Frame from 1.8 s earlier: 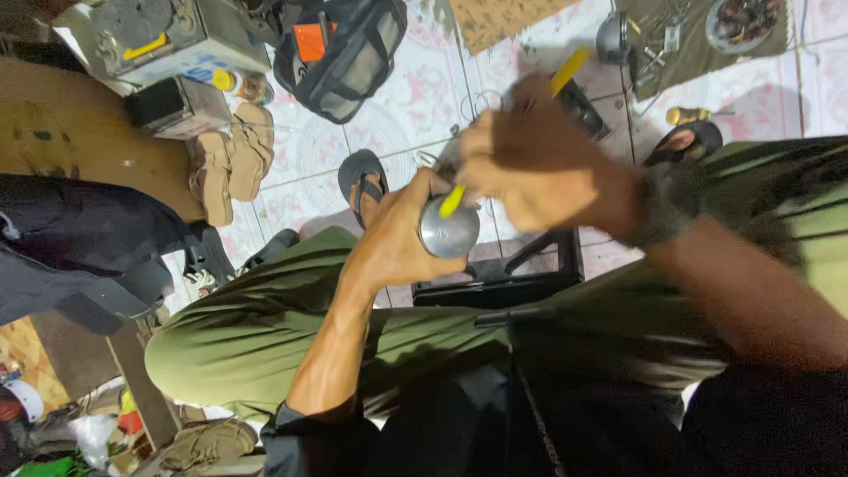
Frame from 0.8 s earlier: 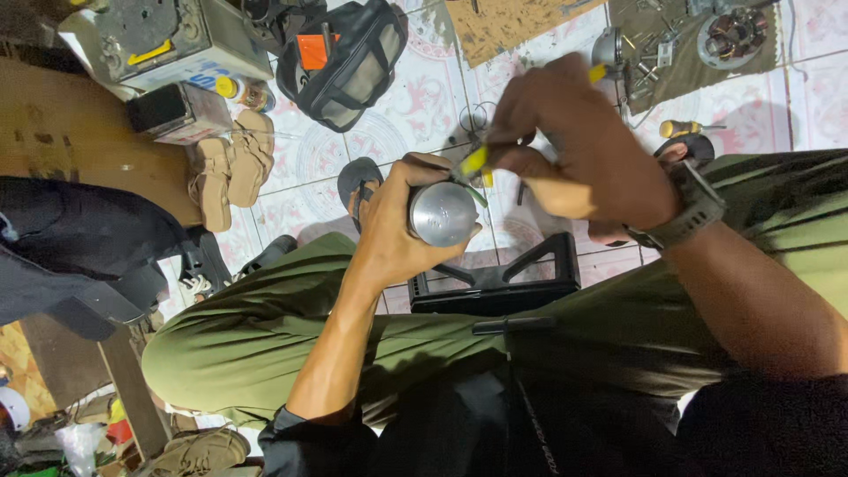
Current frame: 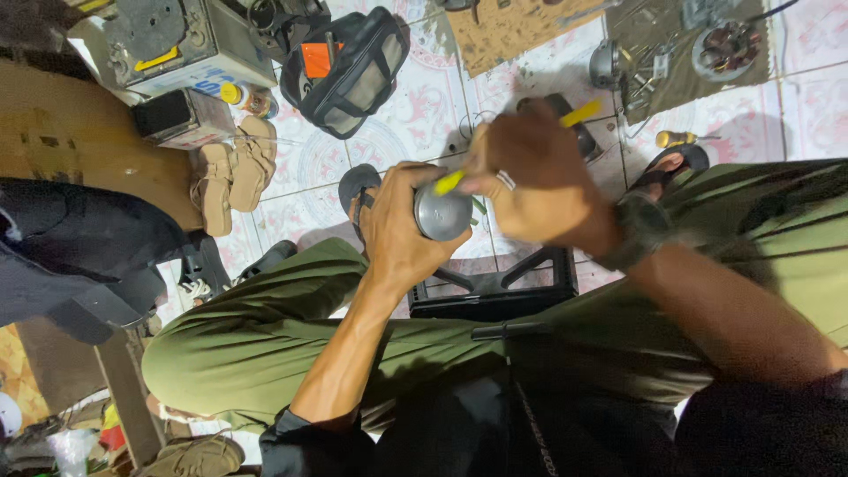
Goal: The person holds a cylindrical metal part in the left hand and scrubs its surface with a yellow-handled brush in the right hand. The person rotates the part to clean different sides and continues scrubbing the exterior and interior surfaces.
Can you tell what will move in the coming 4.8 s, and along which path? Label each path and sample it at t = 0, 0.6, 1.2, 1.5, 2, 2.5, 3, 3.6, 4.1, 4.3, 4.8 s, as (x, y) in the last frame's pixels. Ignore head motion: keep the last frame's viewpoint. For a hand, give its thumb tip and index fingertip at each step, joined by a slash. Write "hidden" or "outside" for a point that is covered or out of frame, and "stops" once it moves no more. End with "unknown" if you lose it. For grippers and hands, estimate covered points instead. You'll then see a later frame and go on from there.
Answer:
silver metal piston: (443, 212) (440, 210) (444, 214) (443, 215) (442, 212) (443, 213) (444, 209) (449, 212) (447, 212) (445, 211) (423, 191)
yellow-handled brush: (450, 182) (446, 191) (445, 195) (437, 204) (433, 207) (435, 212) (439, 214) (443, 188) (445, 195) (442, 212) (455, 204)
left hand: (462, 224)/(438, 174) (459, 223)/(434, 173) (460, 224)/(439, 174) (458, 224)/(436, 178) (457, 221)/(437, 179) (460, 221)/(440, 181) (461, 229)/(439, 183) (464, 234)/(438, 182) (461, 232)/(436, 183) (460, 225)/(435, 181) (458, 211)/(420, 172)
right hand: (461, 171)/(483, 171) (486, 180)/(466, 163) (476, 176)/(471, 175) (460, 178)/(468, 186) (454, 182)/(466, 186) (443, 189)/(472, 186) (452, 185)/(474, 204) (465, 183)/(475, 195) (461, 179)/(478, 199) (464, 191)/(474, 214) (494, 182)/(489, 196)

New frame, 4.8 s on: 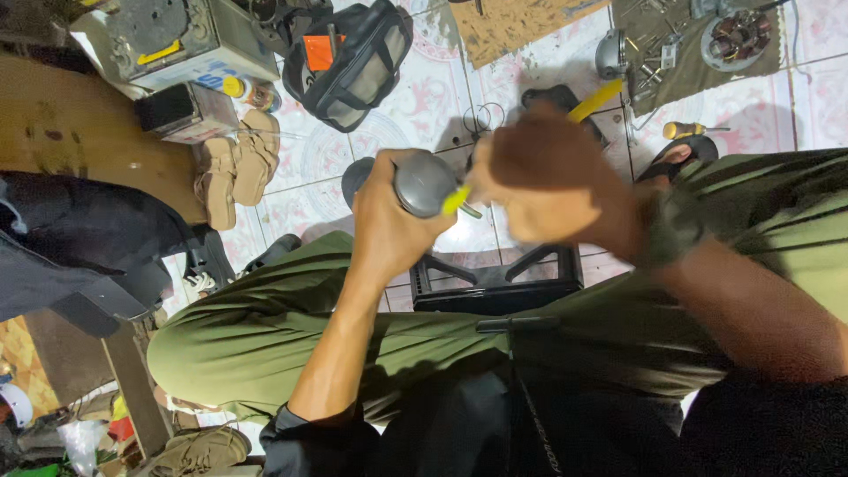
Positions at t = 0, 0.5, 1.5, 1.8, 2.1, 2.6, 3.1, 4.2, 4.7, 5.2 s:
yellow-handled brush: (457, 199) (463, 154) (448, 161) (434, 178) (441, 167) (437, 164) (434, 171) (450, 154) (447, 163) (436, 176)
left hand: (460, 206)/(422, 167) (454, 195)/(443, 174) (464, 202)/(422, 176) (462, 201)/(428, 176) (468, 196)/(432, 173) (461, 191)/(427, 170) (459, 187)/(419, 168) (455, 188)/(401, 165) stops
right hand: (496, 177)/(492, 190) (483, 154)/(499, 149) (457, 162)/(479, 154) (446, 174)/(468, 169) (451, 172)/(472, 165) (446, 167)/(469, 161) (439, 167)/(468, 166) (453, 163)/(478, 161) (451, 170)/(473, 158) (443, 172)/(469, 167)

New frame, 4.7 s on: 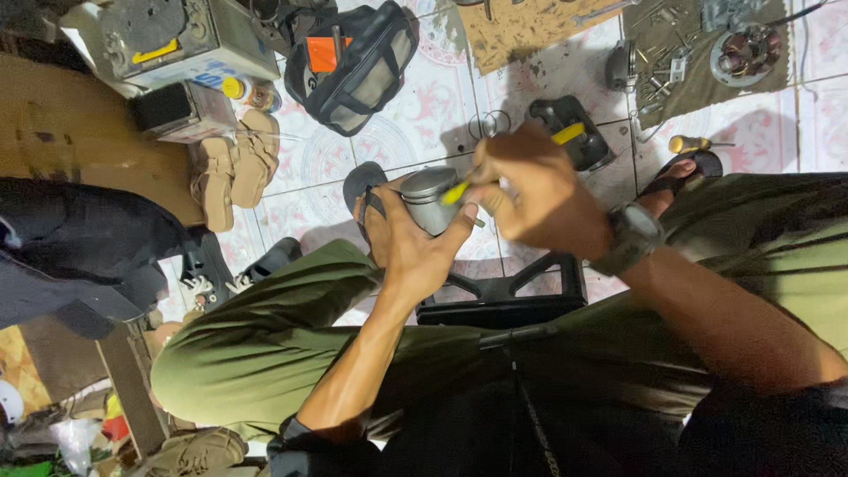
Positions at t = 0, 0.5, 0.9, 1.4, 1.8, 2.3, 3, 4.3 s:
yellow-handled brush: (457, 192) (445, 205) (462, 181) (460, 184) (442, 205) (443, 203) (448, 194) (455, 182)

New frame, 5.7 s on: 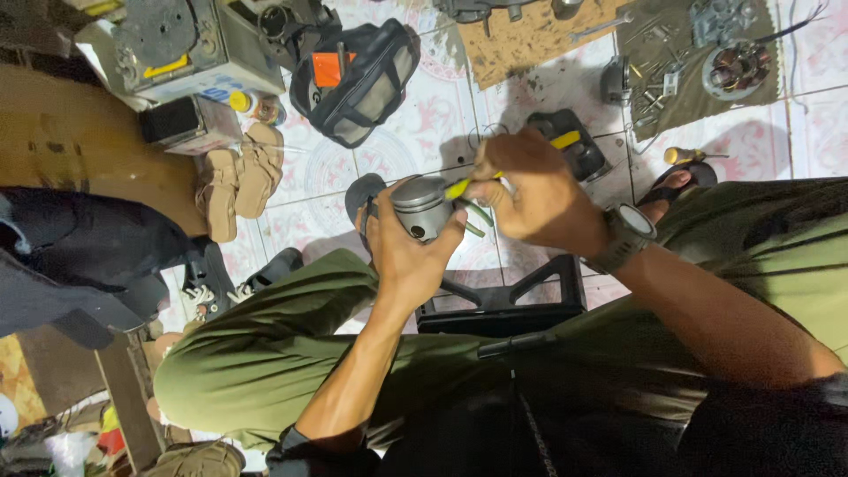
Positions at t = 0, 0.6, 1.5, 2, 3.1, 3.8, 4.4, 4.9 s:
silver metal piston: (421, 209) (420, 209) (427, 212) (424, 210) (426, 210) (440, 206) (436, 208) (432, 205)
yellow-handled brush: (458, 189) (457, 190) (441, 208) (455, 189) (460, 188) (453, 195) (463, 185) (453, 192)

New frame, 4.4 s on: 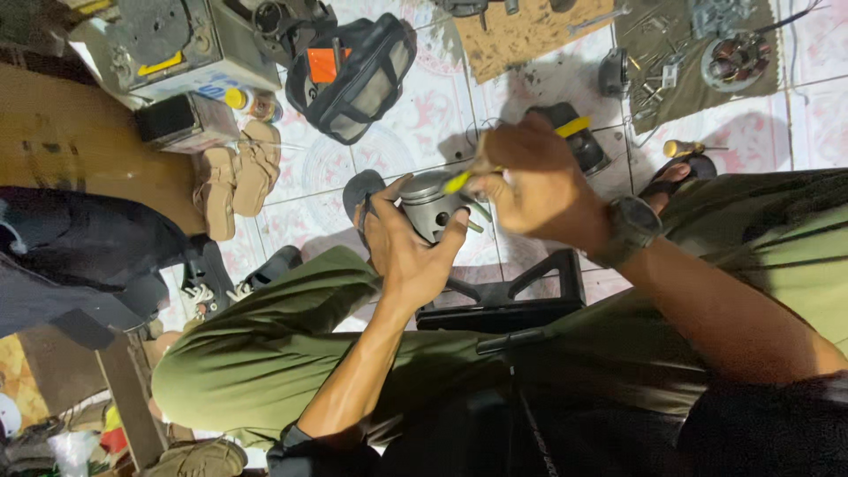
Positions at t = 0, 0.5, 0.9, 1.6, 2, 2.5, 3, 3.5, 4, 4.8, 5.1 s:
yellow-handled brush: (458, 182) (448, 189) (463, 176) (443, 199) (456, 181) (459, 176) (453, 181) (444, 195) (448, 190) (451, 180) (457, 179)
left hand: (466, 217)/(408, 180) (463, 216)/(402, 180) (458, 215)/(399, 177) (459, 217)/(397, 178) (455, 220)/(392, 174) (461, 217)/(402, 163) (461, 214)/(407, 166) (458, 219)/(395, 170) (458, 218)/(393, 170) stops
right hand: (458, 190)/(480, 177) (456, 194)/(478, 179) (469, 182)/(489, 170) (449, 207)/(477, 192) (462, 191)/(483, 180) (460, 186)/(481, 175) (455, 186)/(475, 173) (456, 191)/(477, 183) (454, 194)/(476, 177) (457, 189)/(478, 176) (458, 186)/(478, 172)

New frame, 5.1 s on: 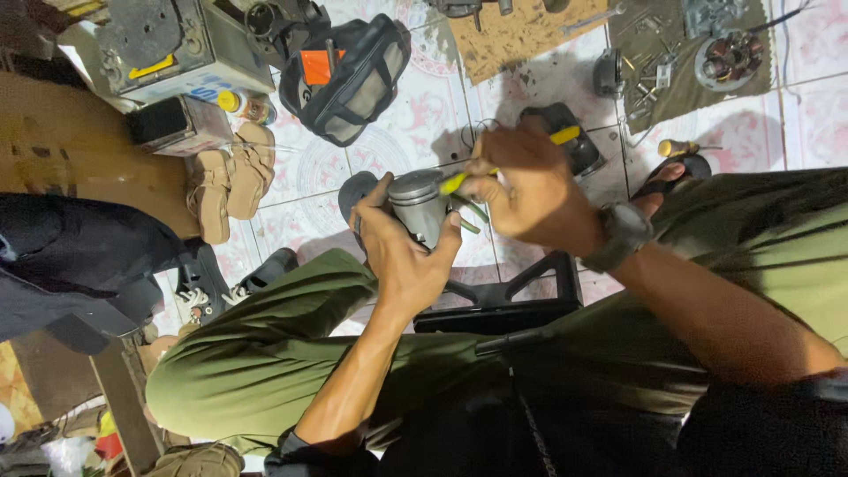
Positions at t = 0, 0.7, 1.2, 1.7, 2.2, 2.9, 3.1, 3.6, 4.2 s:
yellow-handled brush: (453, 183) (442, 199) (437, 199) (438, 199) (451, 187) (446, 195) (438, 198) (444, 192) (466, 153)
left hand: (452, 226)/(385, 179) (455, 224)/(386, 181) (450, 222)/(377, 181) (450, 223)/(378, 180) (453, 225)/(385, 181) (465, 222)/(399, 179) (462, 220)/(392, 179) (457, 219)/(386, 179) (430, 215)/(386, 159)
right hand: (455, 190)/(475, 176) (450, 200)/(473, 189) (444, 200)/(468, 188) (443, 197)/(466, 185) (451, 185)/(471, 173) (451, 197)/(476, 183) (450, 194)/(470, 185) (449, 200)/(474, 183) (480, 157)/(495, 144)

